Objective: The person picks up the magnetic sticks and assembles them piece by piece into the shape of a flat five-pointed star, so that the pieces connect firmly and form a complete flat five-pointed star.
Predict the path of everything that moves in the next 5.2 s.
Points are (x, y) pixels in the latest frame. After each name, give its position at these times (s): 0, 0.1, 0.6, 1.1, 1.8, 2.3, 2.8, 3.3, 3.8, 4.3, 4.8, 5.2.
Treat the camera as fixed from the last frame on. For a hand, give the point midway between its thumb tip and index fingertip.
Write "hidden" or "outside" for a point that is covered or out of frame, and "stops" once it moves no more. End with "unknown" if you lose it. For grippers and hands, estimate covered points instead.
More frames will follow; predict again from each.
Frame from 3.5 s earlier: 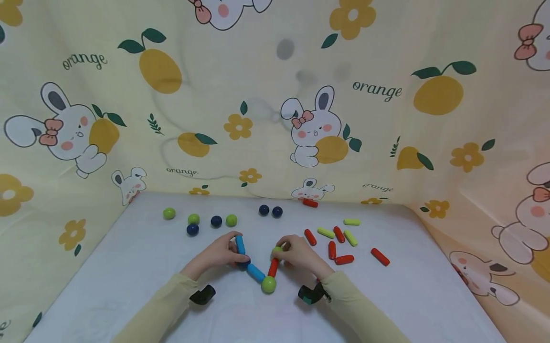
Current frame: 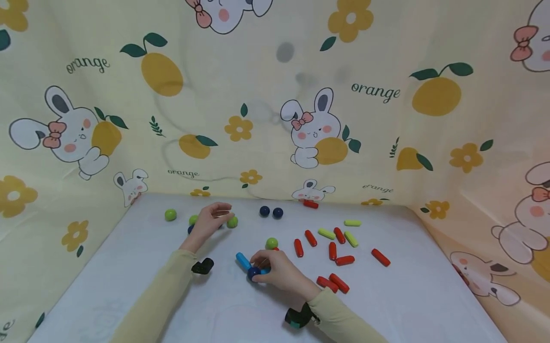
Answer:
magnetic stick and ball assembly: (260, 272) (261, 271) (261, 271) (261, 271) (260, 271) (265, 271) (264, 274) (257, 279) (251, 283) stops
green magnetic ball: (233, 222) (233, 222) (233, 227) (232, 239) (235, 249) (236, 248) (240, 247) (245, 243) (252, 243) stops
red magnetic stick: (298, 248) (298, 248) (298, 248) (298, 248) (298, 248) (298, 248) (298, 248) (298, 248) (298, 248) (297, 243) (278, 235) (267, 238)
left hand: (237, 210) (238, 210) (240, 225) (238, 235) (243, 247) (245, 248) (247, 246) (251, 243) stops
right hand: (256, 270) (257, 270) (256, 270) (256, 270) (256, 270) (269, 240) (273, 242) (282, 254) (289, 264) (297, 244) (279, 237) (268, 238)

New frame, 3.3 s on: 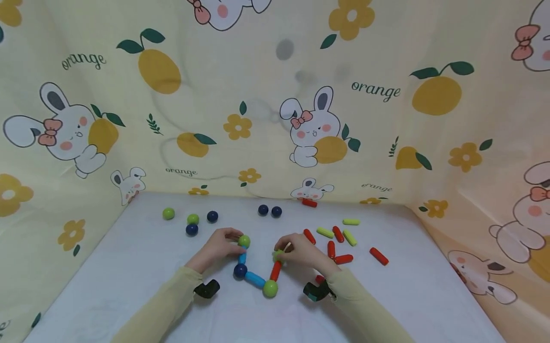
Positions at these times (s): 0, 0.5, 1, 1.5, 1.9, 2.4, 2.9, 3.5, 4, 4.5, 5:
green magnetic ball: (244, 242) (251, 242) (250, 243) (251, 242) (251, 243) (251, 242) (250, 242) (245, 243) (238, 253) (236, 261) (236, 262)
red magnetic stick: (297, 246) (297, 246) (296, 242) (277, 234) (267, 237) (264, 236) (262, 237) (257, 237) (238, 239) (233, 246) (232, 246)
right hand: (281, 254) (288, 263) (296, 243) (278, 236) (267, 237) (265, 236) (275, 236) (280, 264) (280, 239) (274, 232) (256, 243)

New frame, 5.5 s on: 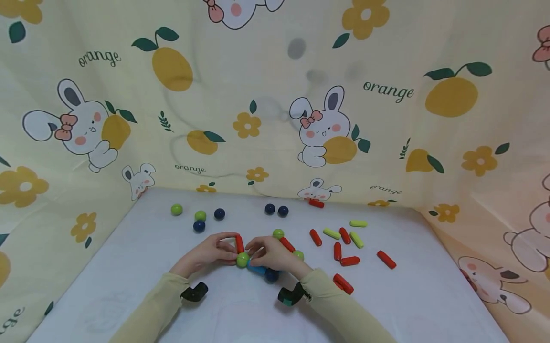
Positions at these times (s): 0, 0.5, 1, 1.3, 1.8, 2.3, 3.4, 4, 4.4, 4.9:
green magnetic ball: (242, 259) (248, 262) (252, 265) (251, 265) (251, 267) (251, 268) (252, 268) (251, 268) (251, 268) (247, 263)
red magnetic stick: (240, 244) (245, 246) (247, 249) (247, 250) (246, 252) (246, 253) (245, 254) (246, 253) (246, 253) (247, 247)
dark blue magnetic ball: (199, 227) (199, 227) (199, 227) (200, 227) (202, 228) (221, 231) (238, 240) (240, 240) (243, 240) (248, 234)
left hand: (243, 245) (247, 247) (241, 237) (217, 215) (210, 222) (228, 228) (246, 237) (247, 237) (248, 237) (252, 233)
right hand: (253, 256) (256, 257) (260, 259) (261, 260) (260, 261) (260, 262) (260, 262) (285, 232) (305, 249) (305, 265)

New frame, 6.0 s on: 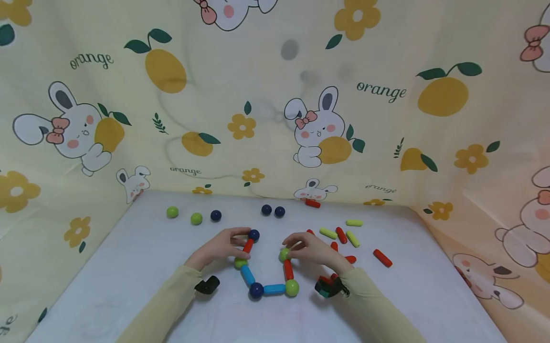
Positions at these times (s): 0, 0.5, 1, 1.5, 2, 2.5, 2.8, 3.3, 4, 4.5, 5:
magnetic stick and ball assembly: (259, 283) (258, 283) (255, 281) (255, 281) (254, 281) (255, 281) (254, 281) (254, 281) (260, 275) (265, 271) (265, 271)
dark blue magnetic ball: (253, 235) (255, 235) (261, 237) stops
red magnetic stick: (327, 281) (327, 281) (327, 281) (327, 281) (327, 281) (324, 285) (319, 278) (295, 245) (278, 242) stops
left hand: (256, 241) (256, 244) (258, 244) (261, 243) (261, 244) (262, 244) (261, 243) (261, 242) (261, 243) (261, 242) (269, 233)
right hand: (290, 248) (292, 253) (298, 263) (313, 263) (332, 282) (327, 288) (321, 278) (299, 244) (283, 240) stops

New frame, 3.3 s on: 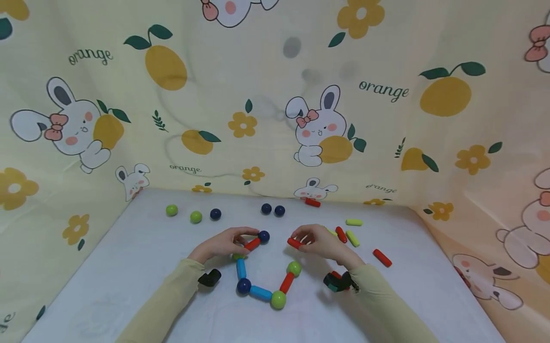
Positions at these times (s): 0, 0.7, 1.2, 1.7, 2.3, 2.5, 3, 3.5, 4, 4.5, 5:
magnetic stick and ball assembly: (253, 280) (259, 274) (265, 270) stops
red magnetic stick: (296, 244) (278, 241) (276, 242) (276, 242) (277, 243) (277, 243) (274, 242) (271, 245) (274, 247) stops
left hand: (261, 242) (261, 242) (261, 241) (269, 232) (273, 233) (272, 233) (268, 234) (265, 239) (268, 239) (269, 239) (263, 237)
right hand: (300, 243) (283, 239) (282, 240) (284, 239) (294, 262) (294, 265) (295, 259) (292, 253) stops

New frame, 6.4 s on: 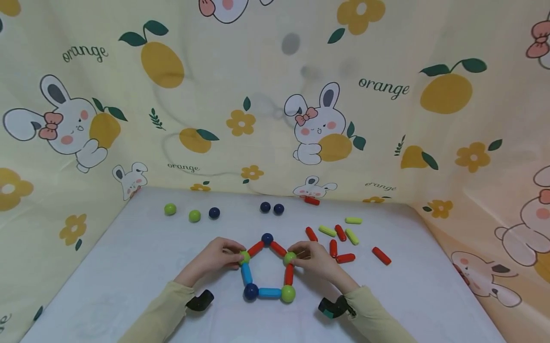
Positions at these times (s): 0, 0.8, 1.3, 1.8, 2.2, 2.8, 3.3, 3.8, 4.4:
magnetic stick and ball assembly: (267, 268) (267, 268) (267, 268) (265, 266) (263, 265) (259, 259) stops
green magnetic ball: (244, 257) (245, 254) (244, 255) (243, 253) (240, 252) (237, 247) stops
red magnetic stick: (255, 249) (259, 247) (256, 247) (255, 245) (252, 245) (249, 240) stops
dark blue magnetic ball: (267, 239) (272, 239) (269, 239) (268, 238) (264, 237) (261, 232) stops
red magnetic stick: (278, 249) (282, 250) (281, 250) (279, 248) (276, 248) (271, 242) stops
red magnetic stick: hidden hidden hidden hidden (339, 278) (335, 278) (305, 255) (297, 252) (297, 254)
left hand: (251, 253) (255, 255) (254, 255) (250, 249) (246, 248) (243, 243) stops
right hand: (294, 255) (295, 258) (294, 257) (297, 251) (329, 253) (335, 278) (306, 255) (299, 251) (339, 247)

